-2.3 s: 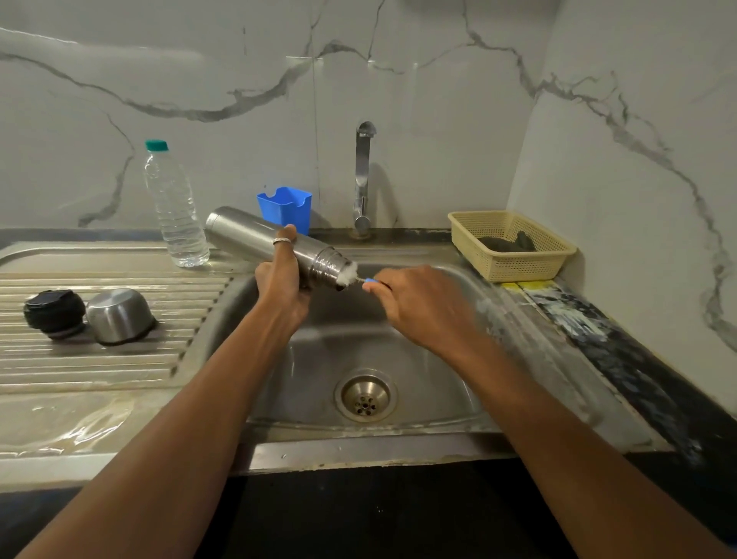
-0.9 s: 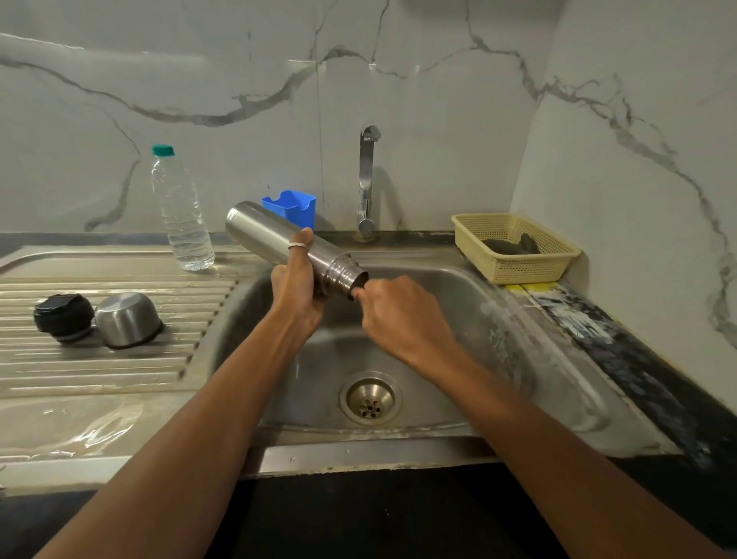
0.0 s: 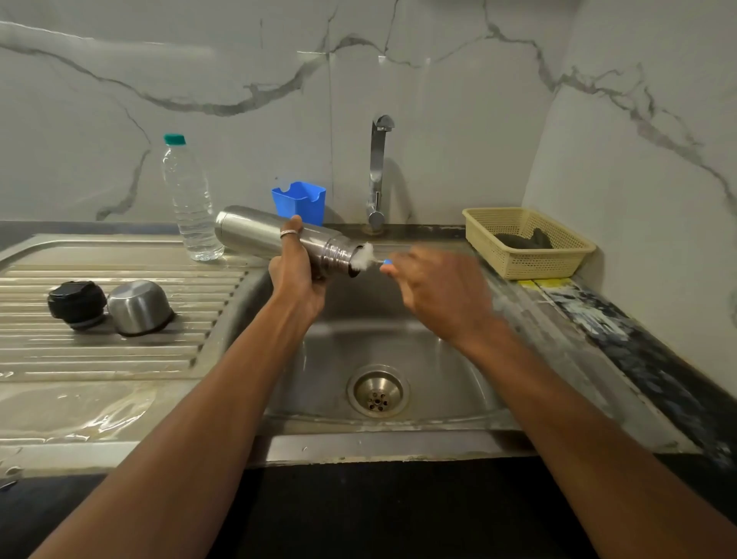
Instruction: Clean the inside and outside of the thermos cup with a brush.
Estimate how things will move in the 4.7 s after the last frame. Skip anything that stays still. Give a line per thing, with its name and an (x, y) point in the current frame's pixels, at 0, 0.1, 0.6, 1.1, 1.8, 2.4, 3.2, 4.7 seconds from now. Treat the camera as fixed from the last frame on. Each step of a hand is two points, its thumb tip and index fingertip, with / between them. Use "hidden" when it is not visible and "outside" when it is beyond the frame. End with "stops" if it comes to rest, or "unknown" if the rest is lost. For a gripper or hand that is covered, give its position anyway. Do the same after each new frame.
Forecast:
blue and white bottle brush: (366, 259) (368, 274) (366, 263) (369, 267) (367, 268) (370, 265) (375, 270) (369, 268)
right hand: (390, 270)/(404, 279) (381, 283)/(385, 278) (388, 271)/(392, 277) (383, 274)/(393, 289) (389, 274)/(409, 299) (382, 277)/(386, 276) (376, 271)/(388, 298) (381, 274)/(393, 277)

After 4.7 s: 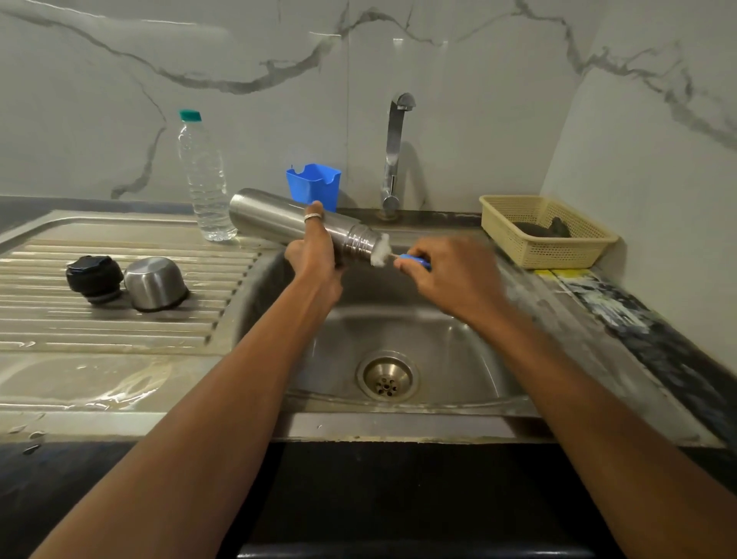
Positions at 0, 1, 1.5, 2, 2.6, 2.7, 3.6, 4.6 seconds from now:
stainless steel thermos body: (303, 226) (303, 219) (297, 214) (320, 212) (288, 215) (307, 213) (300, 221) (283, 218)
blue and white bottle brush: (385, 251) (386, 245) (390, 243) (397, 261) (386, 254) (390, 260) (388, 247) (385, 249)
left hand: (324, 206)/(329, 225) (319, 200)/(333, 214) (320, 199)/(326, 215) (338, 200)/(340, 217) (311, 200)/(321, 217) (329, 200)/(334, 218) (321, 204)/(327, 224) (307, 201)/(314, 221)
right hand: (397, 257)/(408, 261) (404, 256)/(416, 269) (414, 253)/(426, 265) (392, 263)/(398, 273) (412, 264)/(411, 273) (394, 267)/(398, 281) (414, 255)/(421, 258) (410, 259)/(425, 266)

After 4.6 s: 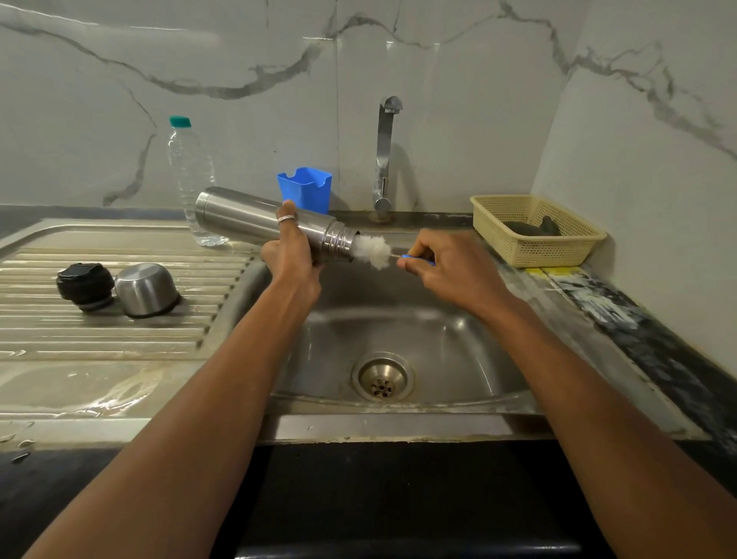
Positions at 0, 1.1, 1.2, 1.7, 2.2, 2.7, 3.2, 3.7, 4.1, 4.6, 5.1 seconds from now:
stainless steel thermos body: (274, 222) (287, 218) (283, 215) (268, 219) (257, 219) (264, 208) (241, 210) (269, 212) (279, 224) stops
blue and white bottle brush: (375, 251) (381, 256) (383, 260) (386, 268) (379, 259) (396, 262) (427, 268) (425, 246) (423, 244) (394, 251) (401, 246)
left hand: (297, 205)/(305, 224) (307, 202)/(316, 221) (304, 199)/(313, 219) (289, 204)/(294, 227) (277, 198)/(277, 229) (294, 200)/(283, 227) (270, 193)/(261, 225) (293, 196)/(283, 225) (294, 211)/(296, 229) (288, 196)/(279, 234) (294, 203)/(290, 226)
right hand: (400, 260)/(415, 267) (380, 257)/(397, 278) (390, 257)/(398, 279) (386, 289)/(398, 260) (389, 264)/(383, 270) (410, 264)/(441, 293) (443, 266)/(449, 294) (438, 251)/(451, 272) (426, 264)/(433, 230) (397, 247)/(395, 213) (402, 249)/(404, 213)

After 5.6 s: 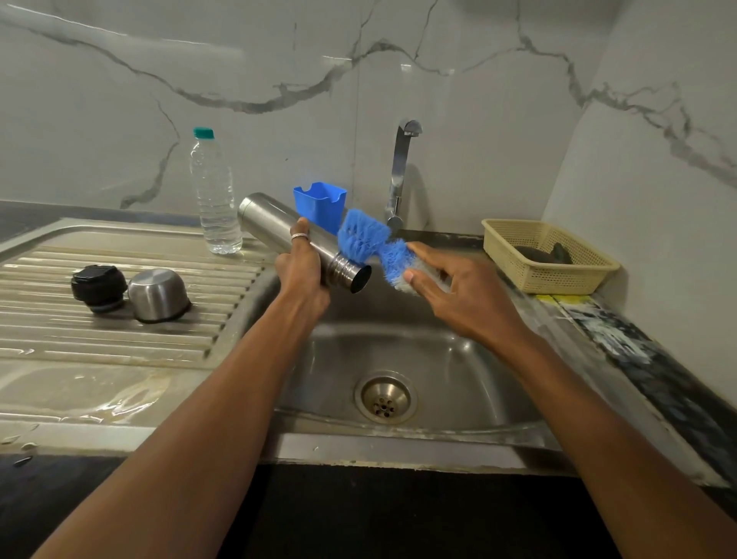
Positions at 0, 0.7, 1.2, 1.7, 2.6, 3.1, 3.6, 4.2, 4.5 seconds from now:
left hand: (310, 222)/(313, 238) (302, 218)/(306, 239) (291, 224)/(308, 236) (308, 215)/(308, 238) (302, 213)/(314, 238) (312, 218)/(311, 238) (298, 223)/(309, 242) (303, 218)/(307, 240) (299, 225)/(307, 240)

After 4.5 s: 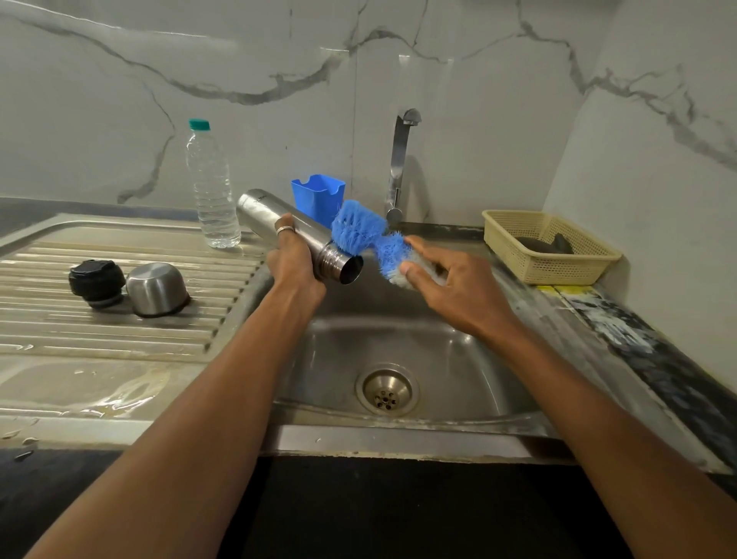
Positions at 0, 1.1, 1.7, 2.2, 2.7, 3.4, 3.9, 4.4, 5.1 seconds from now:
stainless steel thermos body: (297, 234) (296, 231) (291, 230) (293, 229) (292, 231) (292, 227) (281, 233) stops
left hand: (298, 217)/(307, 233) (296, 217)/(309, 231) (299, 208)/(301, 235) (295, 213)/(303, 234) (302, 201)/(302, 230) (297, 210)/(307, 230) (280, 210)/(298, 228) (290, 205)/(289, 226) (296, 206)/(299, 225)

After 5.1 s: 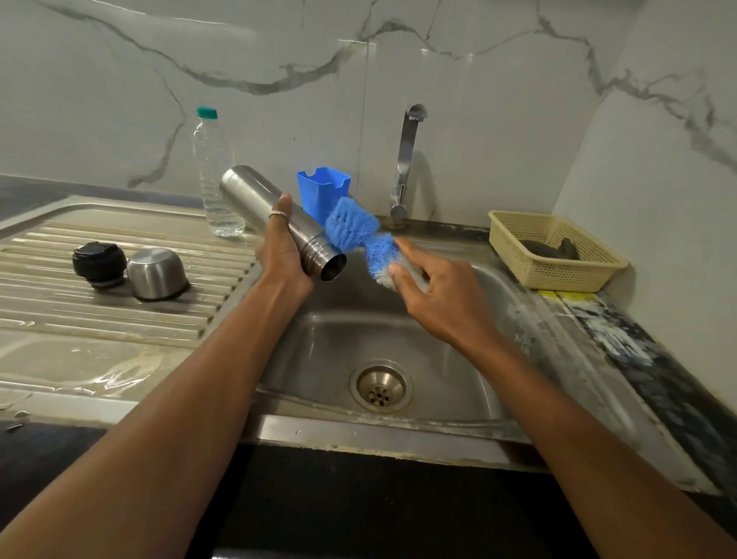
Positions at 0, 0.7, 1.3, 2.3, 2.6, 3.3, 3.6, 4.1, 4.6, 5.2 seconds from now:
left hand: (296, 198)/(300, 217) (279, 205)/(293, 216) (296, 196)/(296, 217) (286, 196)/(296, 219) (290, 202)/(299, 218) (270, 214)/(297, 215) (293, 196)/(298, 219) (283, 206)/(300, 218) (286, 201)/(303, 217) (289, 209)/(300, 221)

